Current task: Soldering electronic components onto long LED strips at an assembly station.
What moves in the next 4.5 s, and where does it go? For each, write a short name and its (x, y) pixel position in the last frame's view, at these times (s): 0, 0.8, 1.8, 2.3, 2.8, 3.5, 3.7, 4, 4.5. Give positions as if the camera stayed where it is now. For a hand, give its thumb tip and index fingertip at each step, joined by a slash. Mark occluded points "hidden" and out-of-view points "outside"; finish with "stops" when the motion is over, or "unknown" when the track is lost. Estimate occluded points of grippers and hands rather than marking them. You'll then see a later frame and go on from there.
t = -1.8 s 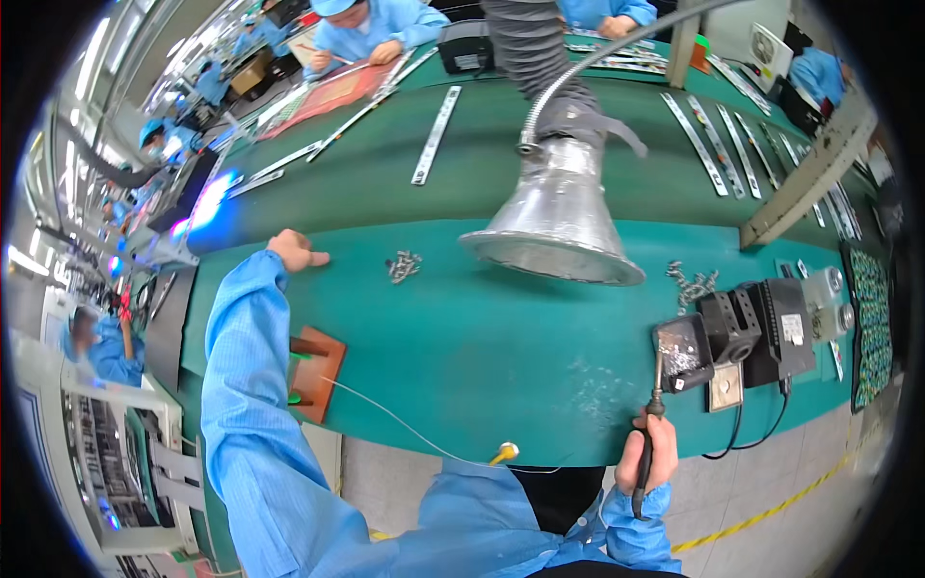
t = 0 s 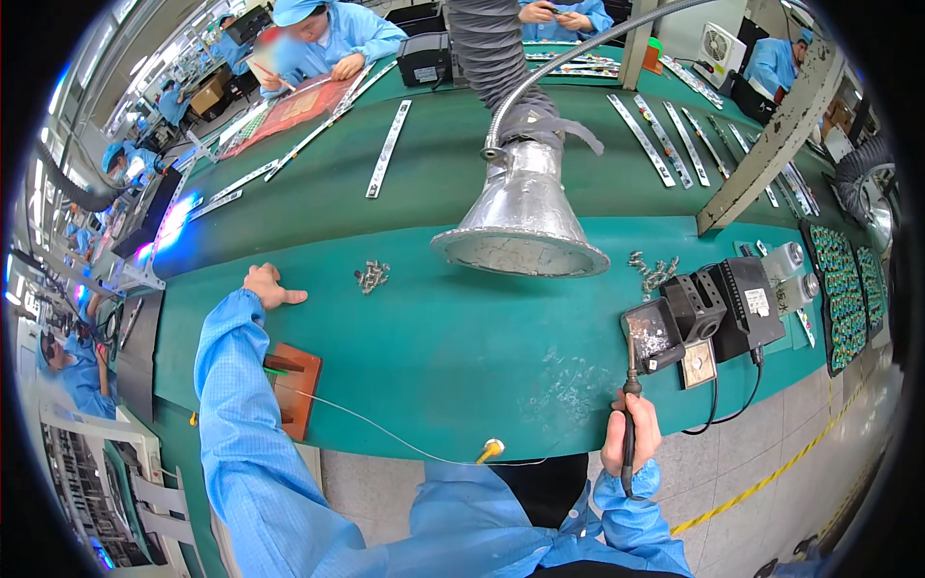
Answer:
soldering iron: (632, 405) (650, 407) (673, 168) (794, 328) (653, 443) (606, 402) (613, 397) (591, 431) (648, 397)
white LED strip board: (642, 139) (642, 139) (643, 145) (735, 200) (489, 415) (490, 400) stops
thin solder wire: (390, 433) (390, 433) (390, 433) (390, 433) (390, 433) (390, 433) (441, 450) (454, 452) (447, 443)
left hand: (304, 298)/(274, 280) (305, 291)/(273, 276) (302, 293)/(272, 277) (293, 266)/(269, 236) (469, 429)/(482, 399) (477, 430)/(486, 408) (530, 473)/(537, 456) (556, 485)/(561, 471) (534, 463)/(534, 452)
right hand: (621, 415)/(631, 394) (646, 420)/(659, 394) (672, 183)/(671, 149) (771, 319)/(789, 291) (634, 464)/(631, 456) (586, 422)/(592, 406) (589, 425)/(601, 403) (571, 479)/(599, 444) (645, 440)/(655, 399)

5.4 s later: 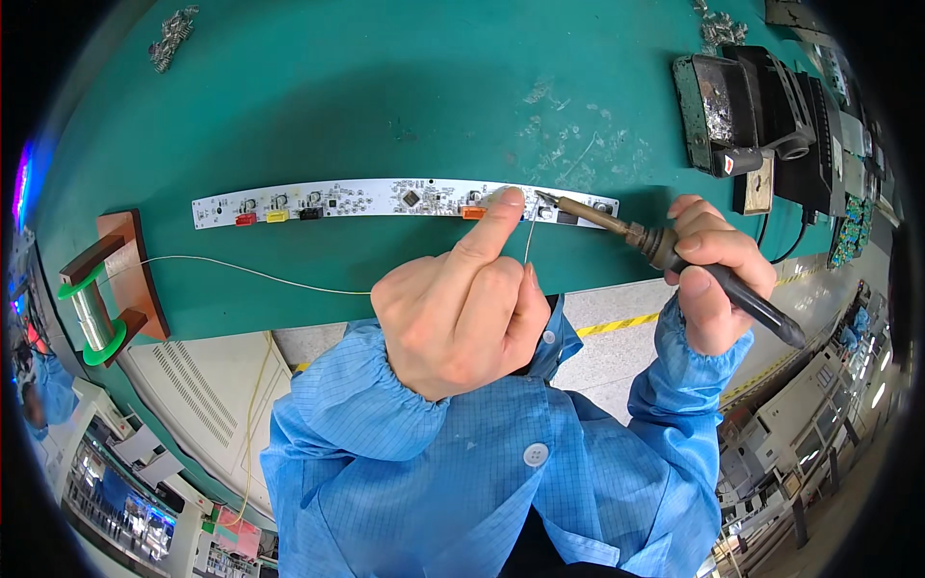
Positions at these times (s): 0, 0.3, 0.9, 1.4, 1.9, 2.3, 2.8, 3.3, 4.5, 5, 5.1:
soldering iron: (668, 253) (670, 237) (669, 227) (768, 251) (679, 209) (642, 187) (702, 206) (715, 220) (690, 220) (686, 213) (683, 211)
white LED strip board: (408, 197) (408, 197) (408, 197) (408, 197) (408, 197) (399, 194) (394, 219) (399, 217) (103, 91) hidden hidden
thin solder wire: (340, 290) (340, 290) (342, 292) (348, 291) (337, 278) (319, 298) stops
left hand: (503, 266)/(494, 282) (502, 261)/(498, 278) (502, 258)/(502, 270) (511, 260)/(507, 271) (519, 284)/(510, 282) (229, 240)/(207, 207) (246, 263)/(224, 233) (234, 276)/(209, 237) unknown
right hand: (680, 284)/(685, 248) (695, 269)/(684, 228) (705, 258)/(689, 220) (746, 286)/(763, 248) (660, 239)/(688, 194) (619, 220)/(635, 171) (659, 216)/(703, 201) (662, 235)/(716, 219) (649, 274)/(698, 223) (652, 255)/(698, 211) (650, 252)/(696, 208)

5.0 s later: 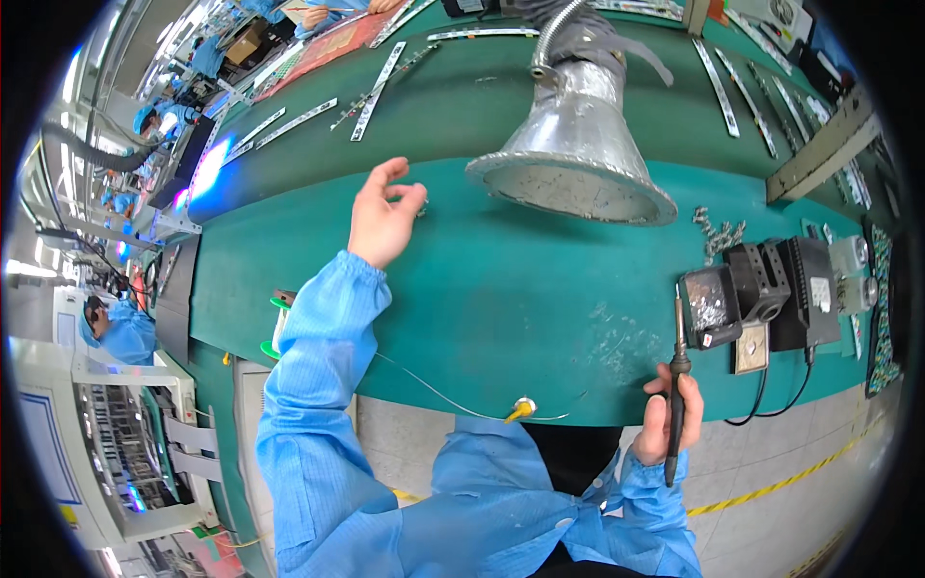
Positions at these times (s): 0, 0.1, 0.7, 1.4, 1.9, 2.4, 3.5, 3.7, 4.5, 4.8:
soldering iron: (678, 376) (677, 375) (681, 376) (675, 377) (686, 394) (690, 377) (664, 376) (760, 316) (717, 126) (764, 126)
white LED strip board: (387, 84) (387, 84) (382, 82) (360, 82) (375, 89) stops
white LED strip board: (717, 87) (717, 87) (717, 87) (717, 87) (717, 87) (717, 87) (717, 87) (717, 87) (693, 71) (725, 81)
white LED strip board: (484, 32) (484, 32) (484, 32) (484, 32) (479, 31) (454, 53) (363, 76) (351, 97) stops
white LED strip board: (377, 90) (377, 90) (377, 90) (385, 79) (404, 85) stops
left hand: (414, 181)/(398, 157) (405, 177)/(387, 150) (349, 131)/(344, 128) (409, 95)/(400, 83) (539, 45)/(516, 33) (460, 71)/(452, 65) (411, 84)/(386, 67) (375, 121)/(356, 93) (530, 431)/(529, 416) (543, 462)/(549, 434)
right hand: (655, 404)/(685, 373) (655, 403)/(685, 372) (650, 405)/(682, 377) (648, 402)/(679, 378) (643, 427)/(681, 414) (652, 417)/(687, 396) (647, 410)/(670, 379) (748, 322)/(754, 292) (708, 121)/(709, 97) (740, 129)/(751, 106)

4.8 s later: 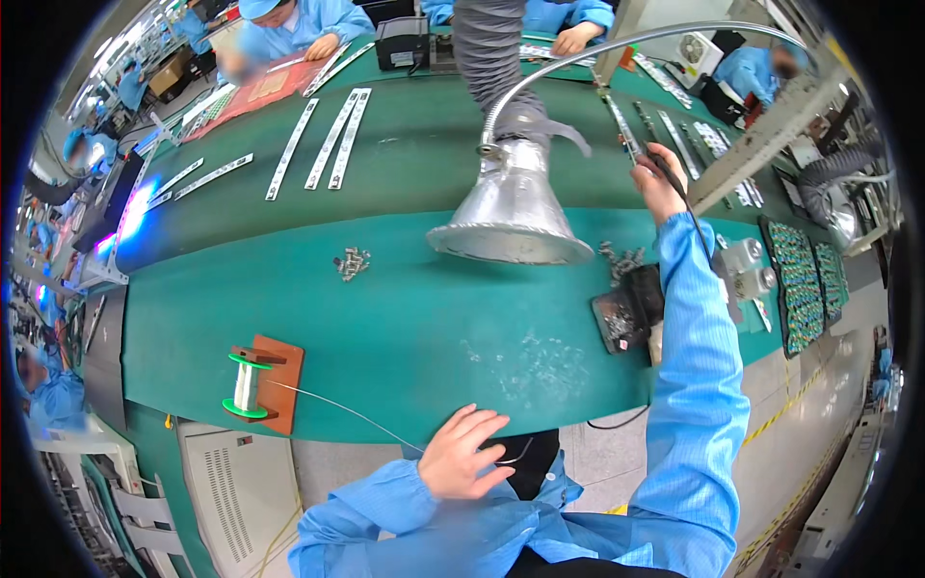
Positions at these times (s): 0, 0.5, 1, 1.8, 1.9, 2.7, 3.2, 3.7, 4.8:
soldering iron: (658, 162) (671, 431) (623, 402) (556, 374) (551, 370) (531, 408) (564, 369) (573, 385) (604, 378)
white LED strip board: (624, 130) (636, 285) (450, 349) (463, 387) (460, 386) (476, 387) stops
thin solder wire: (390, 432) (390, 432) (390, 432) (382, 431) (382, 435) (371, 445) (360, 449) (375, 443) (389, 443)
left hand: (505, 470)/(505, 445) (599, 425)/(599, 361) (494, 385)/(506, 383) (505, 469)/(508, 457) (503, 469)/(508, 459) (501, 452)/(504, 451) (497, 437)/(502, 430) (512, 435)/(522, 426) (484, 423)/(488, 419)
right hand: (636, 168)/(647, 147) (630, 462)/(677, 417) (604, 417)/(625, 385) (552, 394)/(550, 387) (551, 390)/(548, 381) (516, 438)/(524, 427) (549, 395)/(556, 380) (551, 419)/(562, 392) (583, 401)/(596, 383)

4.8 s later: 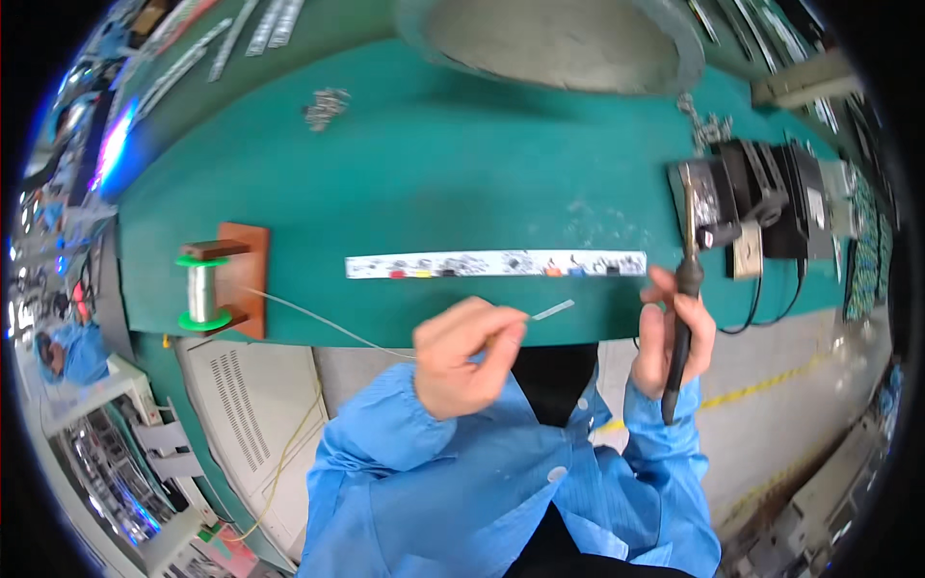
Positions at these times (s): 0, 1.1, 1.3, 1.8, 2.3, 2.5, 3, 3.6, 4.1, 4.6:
soldering iron: (688, 286) (627, 301) (596, 314) (591, 343) (587, 338) (591, 337) (589, 335) (731, 305) (671, 291) (691, 288)
thin solder wire: (376, 345) (362, 329) (363, 325) (366, 329) (366, 328) (366, 330) (364, 330) (374, 325) (445, 338) (440, 312)
left hand: (514, 322)/(520, 318) (512, 299)/(507, 298) (516, 298)/(512, 299) (515, 294)/(506, 302) (518, 292)/(510, 302) (517, 290)/(511, 301) (517, 293)/(512, 300) (519, 308)/(517, 315) (586, 351)/(591, 348) (572, 311)/(561, 317)
right hand: (652, 312)/(678, 292) (616, 393)/(635, 316) (561, 388)/(586, 341) (584, 372)/(584, 358) (585, 361)/(578, 346) (590, 358)/(583, 343) (590, 358)/(585, 344) (698, 331)/(720, 295) (639, 326)/(671, 302) (713, 300)/(702, 280)

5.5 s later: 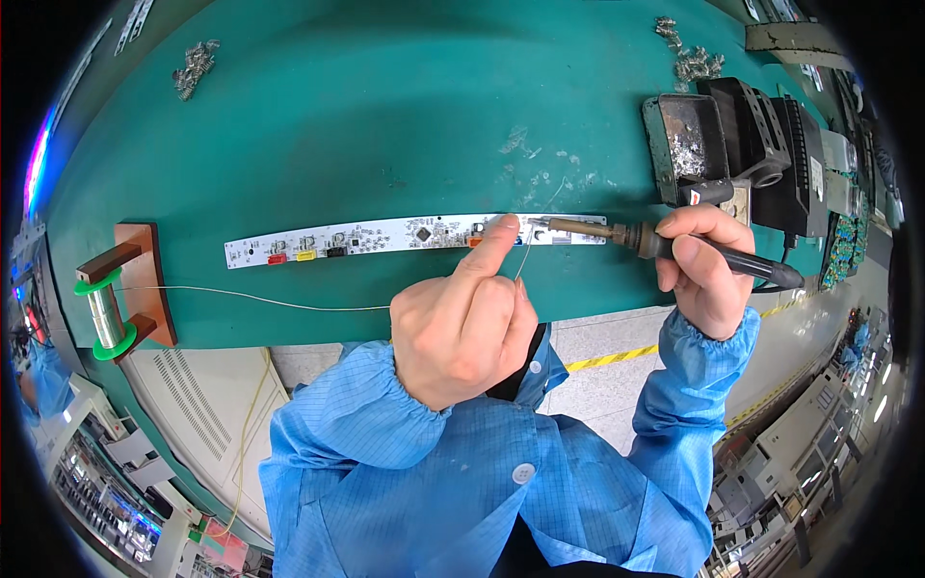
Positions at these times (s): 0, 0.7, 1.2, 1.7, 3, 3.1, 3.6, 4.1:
soldering iron: (656, 243) (657, 238) (715, 260) (702, 267) (404, 323) (399, 320) (398, 319) (361, 368)
thin solder wire: (340, 308) (345, 305) (344, 304) (338, 291) (309, 311) stops
left hand: (500, 283)/(489, 302) (507, 280)/(497, 296) (510, 284)/(497, 303) (523, 291)/(509, 302) (278, 266)/(252, 235) (277, 266)/(253, 237) (277, 265)/(256, 234) (283, 269)/(260, 243)
right hand: (681, 244)/(661, 228) (690, 237)/(668, 223) (749, 289)/(731, 259) (692, 282)/(710, 242) (414, 358)/(400, 338) (411, 352)/(392, 332) (414, 354)/(391, 330) (372, 396)/(354, 386)

